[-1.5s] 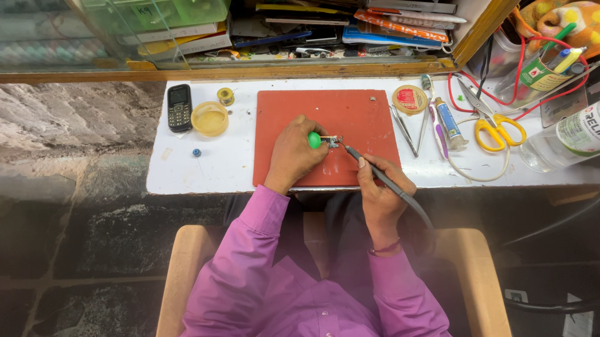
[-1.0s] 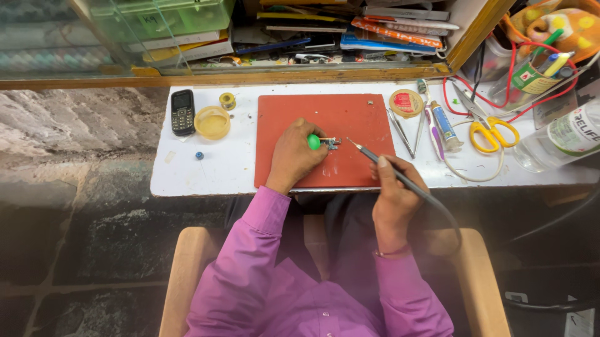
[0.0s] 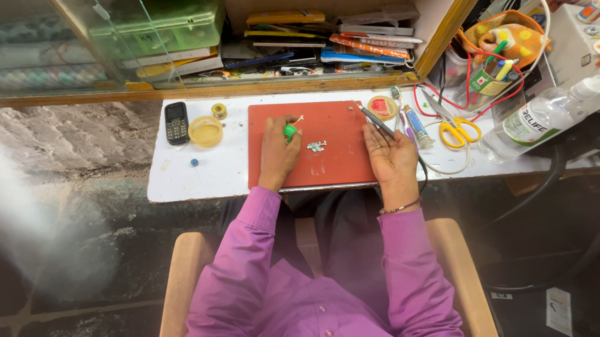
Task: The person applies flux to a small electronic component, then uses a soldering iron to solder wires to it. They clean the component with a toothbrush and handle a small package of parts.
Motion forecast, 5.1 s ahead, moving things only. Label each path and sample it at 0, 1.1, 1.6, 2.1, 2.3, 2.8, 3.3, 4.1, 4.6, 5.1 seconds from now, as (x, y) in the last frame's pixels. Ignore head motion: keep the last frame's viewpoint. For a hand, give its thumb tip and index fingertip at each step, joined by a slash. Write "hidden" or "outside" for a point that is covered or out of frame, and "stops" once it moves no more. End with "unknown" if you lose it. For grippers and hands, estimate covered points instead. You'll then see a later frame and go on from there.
gray soldering iron: (382, 125) (393, 133) stops
green cap with applicator stick: (291, 132) hidden (244, 147) stops
purple and white toothbrush: (404, 120) (410, 120) (414, 113) (569, 108) outside outside (445, 230) (344, 171) (336, 164) (339, 171)
left hand: (299, 132)/(294, 120) (277, 146)/(271, 130) (316, 149)/(310, 142) (310, 146)/(308, 139) (315, 146)/(312, 140) (317, 147)/(315, 140) (316, 145)/(313, 139) (317, 149)/(314, 145) stops
right hand: (398, 131)/(381, 124) (405, 92)/(411, 91) (406, 68)/(415, 66) unknown

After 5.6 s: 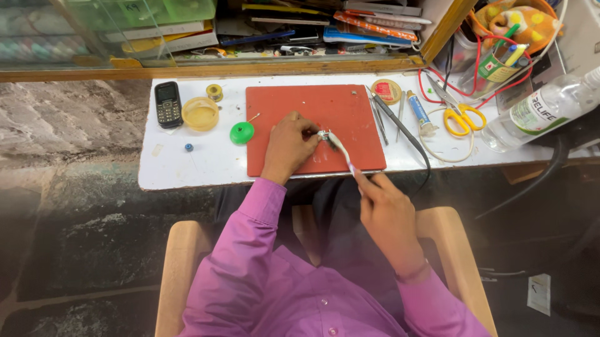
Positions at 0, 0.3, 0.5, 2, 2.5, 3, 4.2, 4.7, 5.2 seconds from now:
purple and white toothbrush: (350, 164) (350, 169) (376, 166) (367, 168) (368, 169) (368, 168) (347, 168) (346, 163) (337, 170)
right hand: (361, 191)/(353, 170) (363, 190)/(357, 171) (386, 192)/(383, 175) (376, 192)/(373, 174) (377, 193)/(374, 175) (377, 193)/(374, 174) (357, 193)/(352, 174) (358, 195)/(349, 173) (351, 199)/(344, 174)

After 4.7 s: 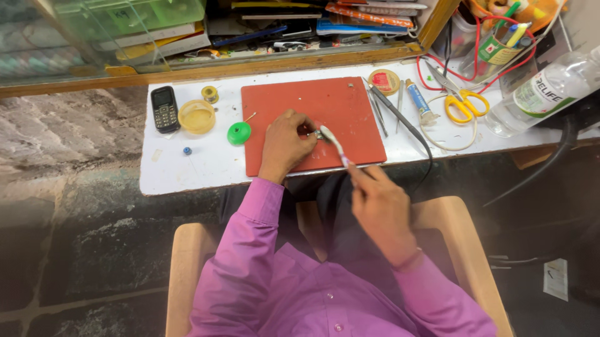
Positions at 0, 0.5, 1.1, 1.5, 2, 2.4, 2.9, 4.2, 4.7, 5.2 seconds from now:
purple and white toothbrush: (343, 157) (335, 165) (351, 164) (344, 158) (393, 169) (457, 146) (456, 106) (449, 107) stops
left hand: (316, 135)/(311, 132) (315, 136)/(310, 133) (315, 137)/(310, 134) (314, 136)/(309, 132) (312, 135)/(306, 130) (312, 131)/(308, 124) (310, 129)/(311, 126) (305, 127)/(310, 125) stops
right hand: (357, 190)/(347, 168) (350, 194)/(342, 169) (361, 191)/(352, 171) (357, 184)/(349, 164) (402, 198)/(403, 178) (454, 168)/(460, 152) (459, 117)/(459, 106) (348, 219)/(347, 215) stops

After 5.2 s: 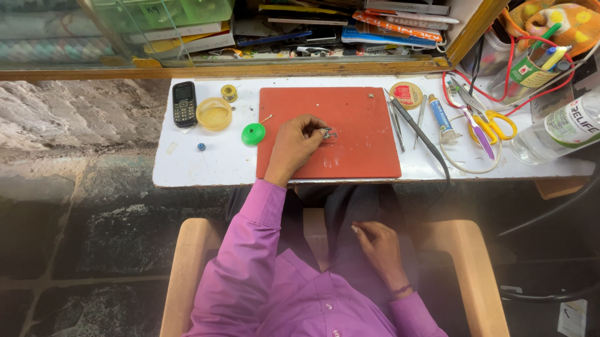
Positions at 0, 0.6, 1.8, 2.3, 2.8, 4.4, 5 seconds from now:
left hand: (320, 131)/(324, 130) (320, 130)/(324, 129) (322, 128)/(323, 125) (323, 128)/(324, 124) (323, 129)/(324, 126) (310, 116)/(313, 103) (315, 99)/(319, 89)
right hand: (355, 228)/(355, 223) (354, 228)/(355, 223) (356, 228)/(356, 223) (355, 231)/(357, 227) (377, 225)/(373, 235) outside (355, 96)/(355, 81)

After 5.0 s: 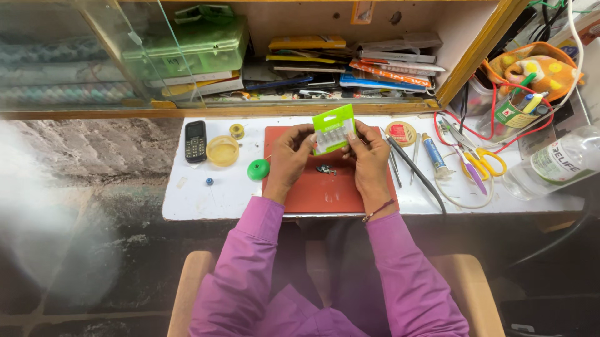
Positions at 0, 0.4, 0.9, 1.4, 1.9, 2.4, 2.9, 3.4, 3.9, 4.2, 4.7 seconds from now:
green parts package: (335, 129) (333, 129) (333, 127) (332, 130) (331, 131) (324, 131) (323, 128) (326, 126) (336, 121) (315, 123) (251, 131)
clear strip of small parts: hidden hidden hidden hidden hidden hidden hidden (307, 141) (306, 133) (262, 124) (244, 145)
left hand: (314, 137)/(317, 129) (316, 140)/(318, 130) (312, 138)/(311, 134) (313, 142)/(311, 136) (313, 142)/(313, 139) (300, 136)/(301, 138) (301, 136)/(303, 140) (299, 135)/(302, 138) (295, 133)/(296, 134) (252, 130)/(255, 131) (236, 145)/(245, 141)
right hand: (350, 135)/(350, 122) (348, 134)/(348, 122) (348, 133)/(349, 120) (347, 135)/(347, 122) (345, 135)/(345, 124) (345, 136)/(344, 124) (330, 143)/(341, 115) (334, 142)/(346, 115) (341, 137)/(354, 114) (324, 135)/(332, 114) (282, 134)/(281, 124)

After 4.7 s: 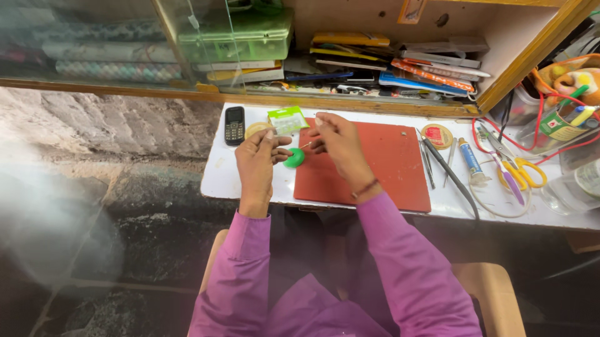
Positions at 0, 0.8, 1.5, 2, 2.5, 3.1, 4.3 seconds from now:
clear strip of small parts: (279, 134) (314, 138) (316, 146) (314, 139) (331, 143) (333, 149) (332, 150)
left hand: (272, 133)/(280, 130) (313, 138)/(311, 139) (308, 142)/(311, 144) (309, 137)/(312, 140) (329, 143)/(329, 148) (328, 152)/(328, 154) (330, 147)/(330, 143)
right hand: (315, 126)/(314, 117) (323, 143)/(320, 135) (329, 147)/(324, 142) (323, 145)/(318, 137) (339, 138)/(322, 137) (345, 137)/(330, 139) (347, 137)/(333, 139)

